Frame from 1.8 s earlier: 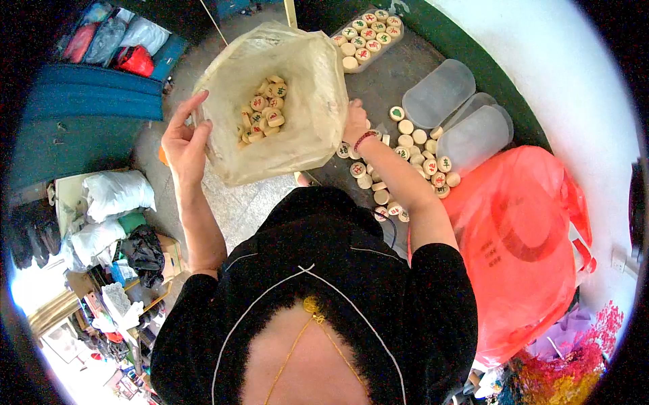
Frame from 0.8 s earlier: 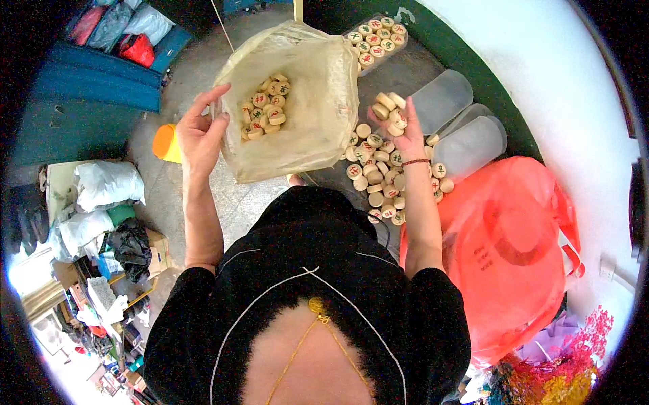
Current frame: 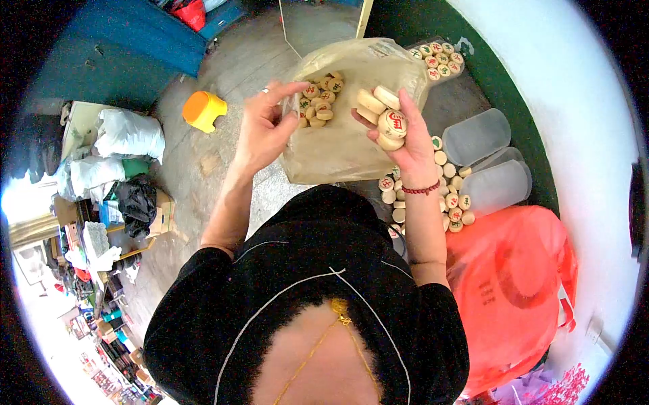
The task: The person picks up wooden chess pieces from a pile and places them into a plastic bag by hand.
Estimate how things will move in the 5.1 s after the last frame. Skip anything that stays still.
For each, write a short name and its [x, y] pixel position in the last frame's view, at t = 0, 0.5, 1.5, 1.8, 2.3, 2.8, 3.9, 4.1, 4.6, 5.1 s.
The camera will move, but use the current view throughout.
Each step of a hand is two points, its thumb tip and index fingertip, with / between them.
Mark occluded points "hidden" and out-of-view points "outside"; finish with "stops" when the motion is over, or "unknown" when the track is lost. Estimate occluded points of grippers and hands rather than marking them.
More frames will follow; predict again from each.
translucent yellowish plastic bag: [347, 111] [354, 114] [354, 105] [354, 105] [351, 105] [352, 105] [356, 108] stops
handful of wooden chess pieces: hidden hidden [406, 161] [413, 154] [406, 150] [404, 152] [425, 158] [412, 156] [406, 153] [403, 155]
left hand: [290, 113]/[306, 87] [294, 117]/[309, 87] [283, 98]/[290, 67] [285, 100]/[293, 70] [285, 103]/[296, 73] [286, 103]/[298, 73] [293, 104]/[306, 78] [294, 106]/[308, 79] stops
right hand: [404, 92]/[374, 91] [374, 71]/[371, 69] [398, 173]/[399, 163] [407, 157]/[413, 141] [403, 165]/[405, 140] [399, 160]/[403, 143] [421, 152]/[418, 148] [403, 153]/[407, 150] [392, 159]/[410, 151] [393, 160]/[404, 152]

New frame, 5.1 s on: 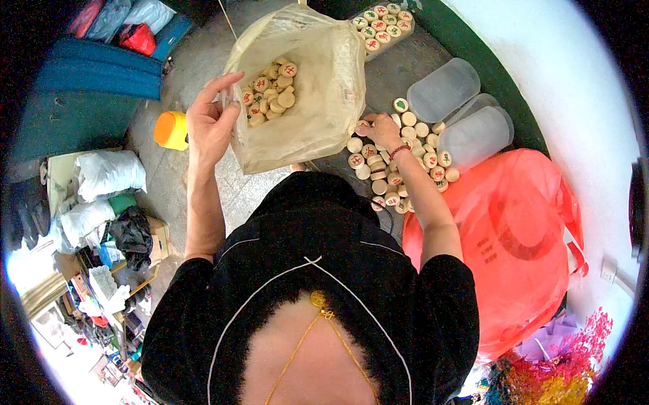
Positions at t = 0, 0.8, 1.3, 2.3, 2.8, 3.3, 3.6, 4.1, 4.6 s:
translucent yellowish plastic bag: [295, 88] [297, 88] [298, 88] [292, 96] [301, 99] [302, 101] [299, 98] [299, 94] [295, 93]
handful of wooden chess pieces: hidden hidden hidden hidden hidden [405, 118] [402, 115] [401, 110] [393, 102]
right hand: [358, 132]/[368, 121] [350, 136]/[342, 122] [357, 145]/[347, 122] [298, 70]/[303, 56] [349, 169]/[348, 152] [364, 133]/[370, 124] [391, 131]/[400, 118] [390, 120]/[406, 108] [384, 110]/[394, 98]

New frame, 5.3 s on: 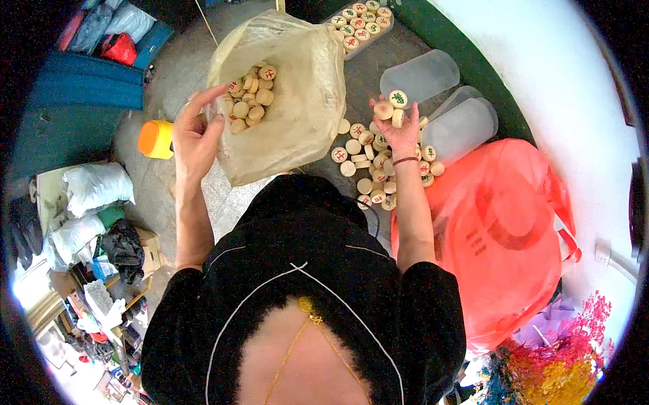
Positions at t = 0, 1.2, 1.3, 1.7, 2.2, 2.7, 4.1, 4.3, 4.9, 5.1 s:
handful of wooden chess pieces: [392, 108] [372, 132] [371, 134] [393, 128] [400, 121] [387, 138] [267, 89] hidden hidden hidden
handful of wooden chess pieces: hidden hidden hidden hidden hidden hidden hidden hidden [369, 119] [357, 125]
right hand: [413, 104]/[391, 94] [362, 144]/[369, 140] [364, 143]/[369, 137] [410, 117]/[395, 115] [408, 108]/[399, 101] [379, 141]/[385, 136] [271, 80]/[270, 68] [352, 57]/[345, 50] [367, 123]/[373, 113] [355, 129]/[359, 117]

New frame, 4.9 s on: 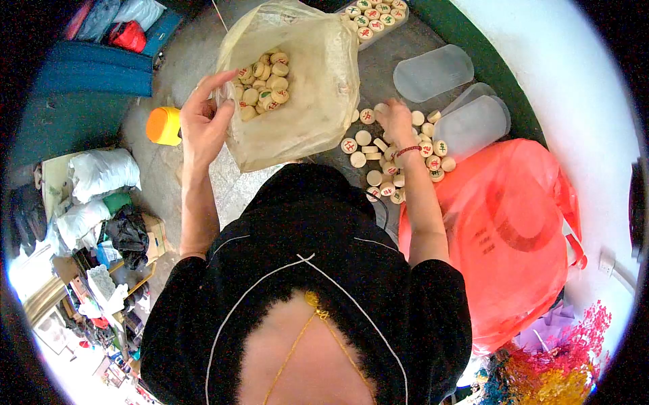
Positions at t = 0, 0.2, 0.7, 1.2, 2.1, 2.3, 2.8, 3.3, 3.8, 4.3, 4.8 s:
handful of wooden chess pieces: [381, 110] [368, 116] [356, 114] [353, 135] [363, 117] [367, 117] [368, 117] [366, 118] [370, 113] [375, 108] hidden
left hand: [226, 105]/[234, 75] [227, 104]/[235, 75] [231, 105]/[239, 76] [230, 105]/[237, 75] [228, 107]/[235, 76] [229, 106]/[236, 75] [230, 105]/[238, 76] [227, 112]/[235, 82] [229, 108]/[234, 78] [225, 118]/[231, 87] [229, 116]/[233, 86]
right hand: [379, 115]/[386, 104] [367, 120]/[371, 108] [353, 112]/[353, 107] [356, 141]/[357, 130] [362, 117]/[353, 110] [387, 109]/[364, 101] [392, 110]/[373, 104] [383, 107]/[367, 99] [328, 125]/[333, 116] [384, 97]/[373, 94] [259, 97]/[265, 71]

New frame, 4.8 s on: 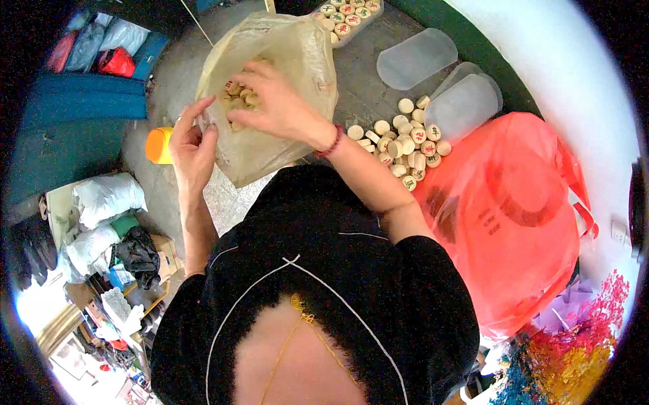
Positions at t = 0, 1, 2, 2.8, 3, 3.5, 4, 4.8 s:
handful of wooden chess pieces: hidden [401, 140] [383, 128] [378, 127] [375, 130] [387, 135] [371, 128] [349, 136]
left hand: [211, 125]/[211, 95] [224, 124]/[223, 95] stops
right hand: [239, 103]/[241, 77] [394, 148]/[400, 136] [375, 130]/[380, 120] [373, 131]/[381, 126] [378, 135]/[375, 130] [380, 141]/[382, 130] [372, 127]/[363, 123] [344, 138]/[355, 135]

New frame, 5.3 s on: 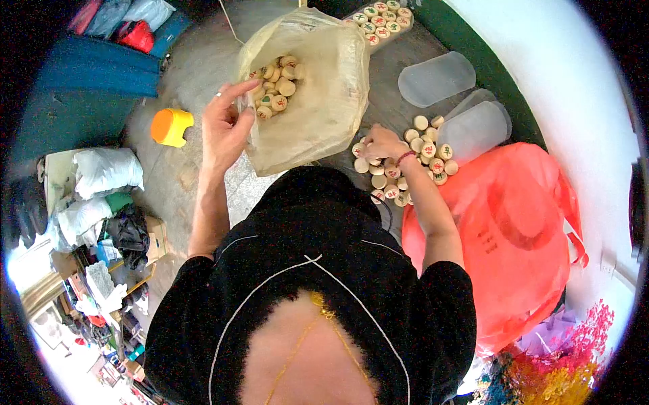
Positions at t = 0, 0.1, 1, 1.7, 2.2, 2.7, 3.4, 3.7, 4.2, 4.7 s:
handful of wooden chess pieces: hidden hidden hidden [369, 164] [410, 148] [406, 164] [389, 173] [385, 179] [404, 151] [283, 87]
left hand: [246, 112]/[253, 84] [243, 112]/[249, 83] [243, 116]/[251, 86] [253, 110]/[262, 82] [257, 112]/[262, 82] [257, 112]/[261, 83] [257, 112]/[266, 84] [254, 114]/[259, 85] [252, 113]/[261, 85] [250, 119]/[257, 90]
right hand: [361, 155]/[366, 146] [365, 149]/[373, 144] [355, 79]/[358, 65] [368, 165]/[359, 152] [424, 139]/[409, 130] [394, 166]/[408, 160] [384, 181]/[391, 169] [381, 186]/[387, 175] [397, 162]/[406, 141] [282, 105]/[281, 80]

